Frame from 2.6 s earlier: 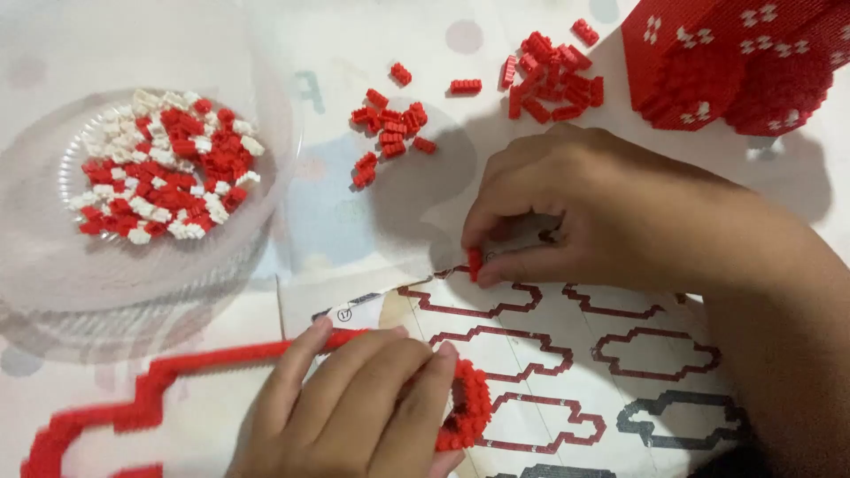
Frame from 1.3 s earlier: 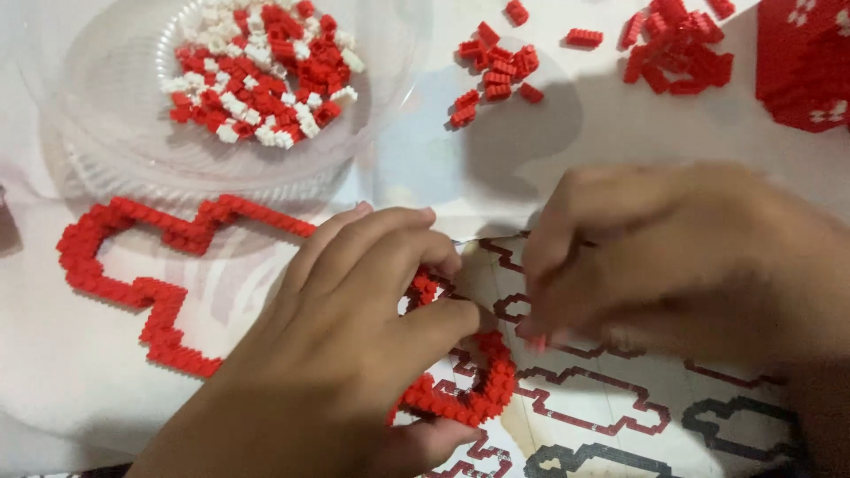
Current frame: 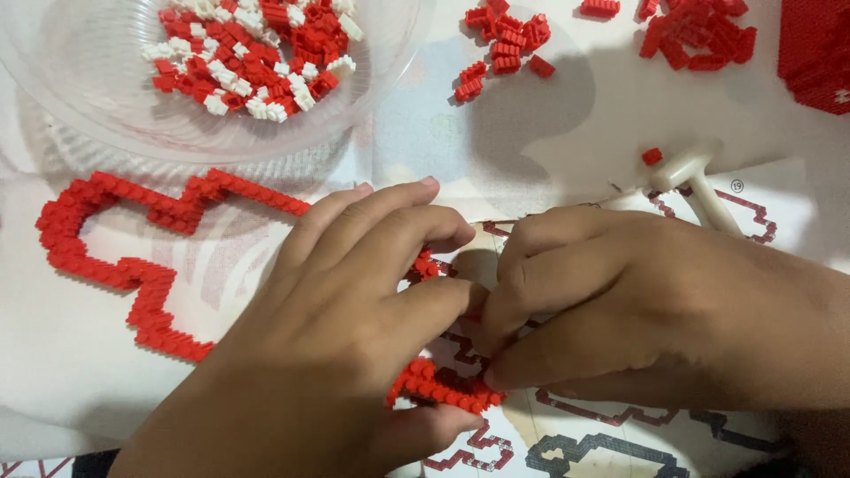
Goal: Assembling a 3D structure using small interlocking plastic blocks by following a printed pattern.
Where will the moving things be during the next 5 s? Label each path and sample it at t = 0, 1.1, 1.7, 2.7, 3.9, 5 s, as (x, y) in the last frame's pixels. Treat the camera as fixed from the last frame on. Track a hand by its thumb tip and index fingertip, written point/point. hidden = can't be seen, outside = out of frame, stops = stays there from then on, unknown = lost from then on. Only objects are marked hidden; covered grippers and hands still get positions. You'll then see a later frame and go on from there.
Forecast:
red block outline structure: (266, 285) (275, 291) (272, 289) (282, 293) (297, 316) (328, 362)
left hand: (494, 412)/(442, 322) (481, 414)/(439, 327) (462, 407)/(436, 332) (481, 396)/(476, 295) (504, 375)/(504, 276) (546, 410)/(549, 345)
right hand: (519, 391)/(490, 388) (528, 384)/(492, 386) (511, 376)/(484, 379) (517, 358)/(541, 331) (535, 313)/(580, 321) outside/(715, 48)

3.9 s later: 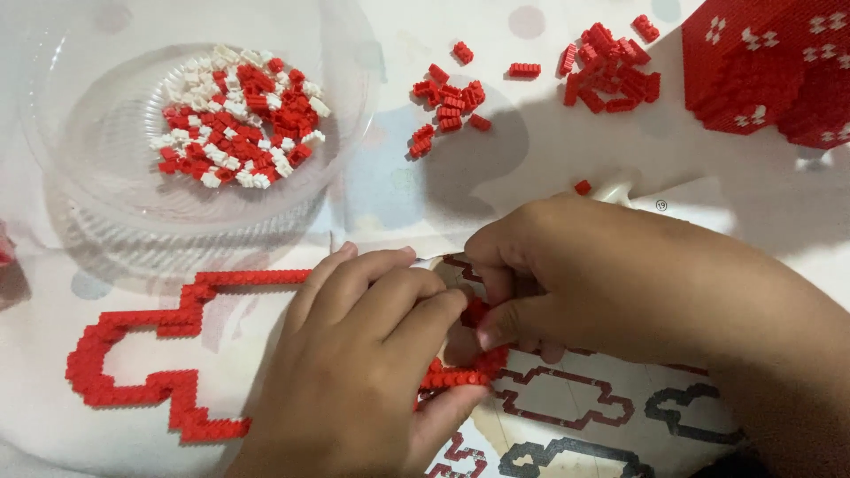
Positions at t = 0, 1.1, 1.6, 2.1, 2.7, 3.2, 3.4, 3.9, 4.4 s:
red block outline structure: (286, 353) (313, 391) (329, 390) (329, 388) (347, 368) (348, 366) (331, 352) (276, 347) (265, 350)
small red block: (479, 122) (479, 122) (479, 122) (479, 122) (479, 122) (520, 125) (538, 136) (516, 204) (494, 267)
left hand: (474, 391)/(462, 302) (513, 420)/(504, 359) (522, 367)/(513, 386) (518, 372)/(518, 377) (520, 393)/(538, 405) (573, 455)/(496, 352) (541, 430)/(487, 345) (440, 385)/(422, 396) outside/(412, 392)
right hand: (491, 332)/(526, 335) (613, 63)/(605, 104) (620, 30)/(618, 97) (654, 30)/(639, 98) (505, 147)/(510, 114) (521, 127)/(548, 142) (544, 140)/(535, 133) (507, 289)/(492, 279) (504, 276)/(485, 257)

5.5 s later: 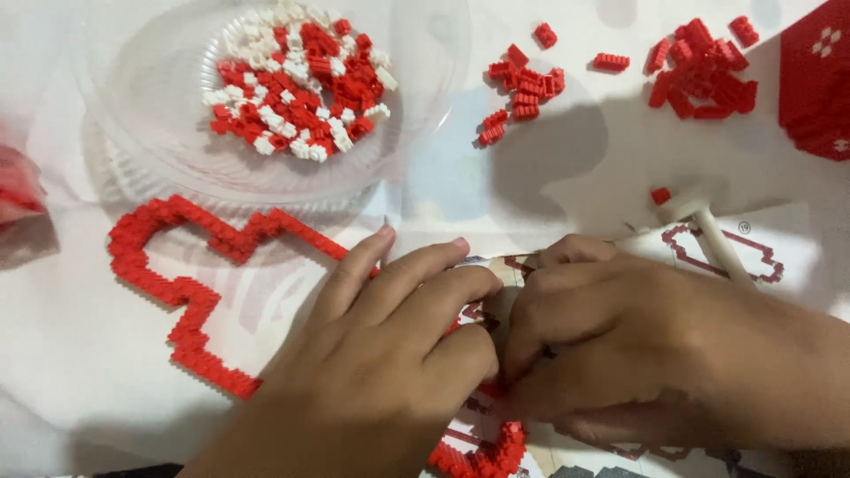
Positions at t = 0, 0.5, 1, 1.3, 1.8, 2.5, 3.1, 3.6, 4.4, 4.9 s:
left hand: (445, 356)/(455, 365) (444, 351)/(455, 363) (442, 377)/(458, 369) (443, 362)/(459, 361) (486, 389)/(457, 363) outside/(460, 362) outside/(463, 363) outside/(465, 364) outside/(468, 362) outside/(470, 359)
right hand: (541, 419)/(493, 420) (513, 413)/(488, 419) (513, 420)/(491, 411) (510, 413)/(494, 417) (518, 412)/(526, 410) (517, 414)/(545, 407) (522, 416)/(546, 409) (513, 417)/(521, 396) (518, 406)/(528, 396) (522, 406)/(526, 395)

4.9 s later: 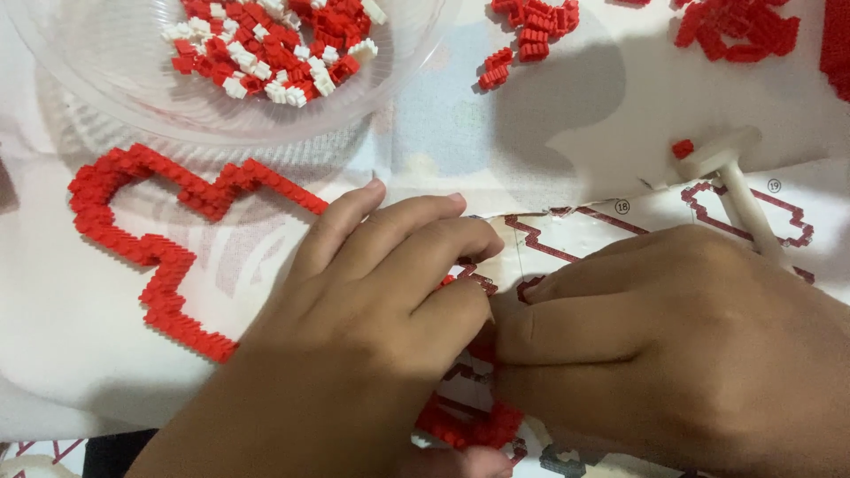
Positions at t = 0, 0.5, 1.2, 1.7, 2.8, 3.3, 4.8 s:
red block outline structure: (292, 295) (293, 296) (291, 296) (291, 295) (295, 294) (324, 316) (312, 320)
left hand: outside/(463, 325) outside/(459, 332) (511, 469)/(458, 334) (537, 470)/(455, 332) (537, 465)/(459, 331) (628, 465)/(544, 351) (556, 403)/(519, 343)
right hand: (517, 376)/(523, 364) (519, 383)/(543, 380) (517, 395)/(507, 372) (505, 396)/(514, 376) (540, 377)/(518, 377) (564, 320)/(564, 324) (560, 324)/(580, 331)

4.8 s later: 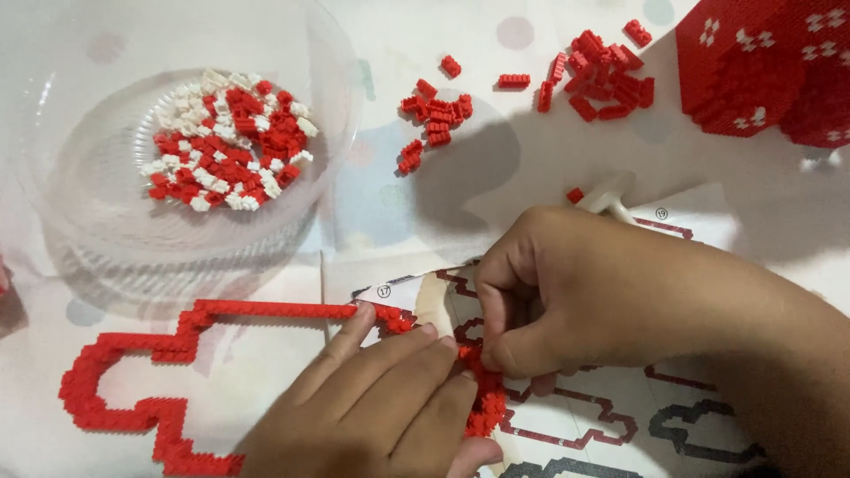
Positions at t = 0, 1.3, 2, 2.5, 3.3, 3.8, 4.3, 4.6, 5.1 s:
red block outline structure: (282, 392) (282, 393) (307, 409) (310, 407) (307, 414) (305, 419) (297, 443) (286, 442) (308, 463)
small white plastic hammer: (614, 204) (658, 267) (625, 408) hidden hidden hidden hidden outside (610, 289)
left hand: (506, 436)/(462, 385) (493, 442)/(451, 348) (513, 422)/(454, 367) (515, 424)/(455, 358) (515, 425)/(455, 354) (515, 429)/(458, 366) (499, 447)/(455, 375) (503, 452)/(456, 372) (515, 473)/(483, 388)
right hand: (494, 363)/(507, 368) (713, 338)/(726, 317) outside outside/(698, 477) outside outside outside outside (698, 352)/(689, 300)

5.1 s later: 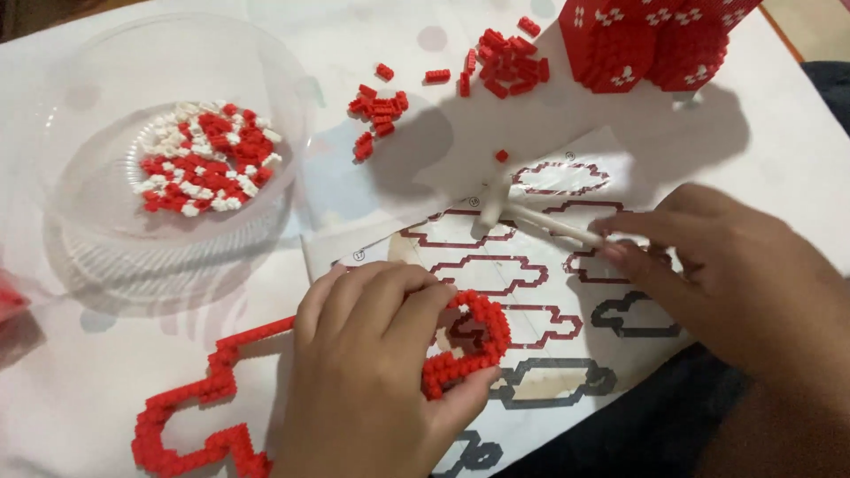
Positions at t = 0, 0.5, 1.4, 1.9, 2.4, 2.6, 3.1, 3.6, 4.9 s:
red block outline structure: (319, 385) (335, 377) (339, 364) (339, 373) (353, 354) (359, 343) (356, 340) (354, 343) (358, 335)
small white plastic hammer: (542, 223) (552, 228) (552, 228) (552, 228) (598, 170) (593, 156) (589, 155) stops
left hand: (487, 367)/(447, 299) (485, 361)/(456, 305) (504, 375)/(459, 298) (510, 371)/(465, 298) (524, 362)/(471, 305) (523, 357)/(474, 323) (513, 335)/(493, 318) (480, 330)/(483, 330) (479, 319)/(492, 323)
right hand: (613, 253)/(603, 220) (513, 340)/(483, 312) (529, 345)/(512, 325) (563, 300)/(569, 292) (638, 203)/(645, 202) (632, 192)/(641, 189) (622, 193)/(635, 190) (623, 195)/(636, 185) (538, 282)/(519, 236)

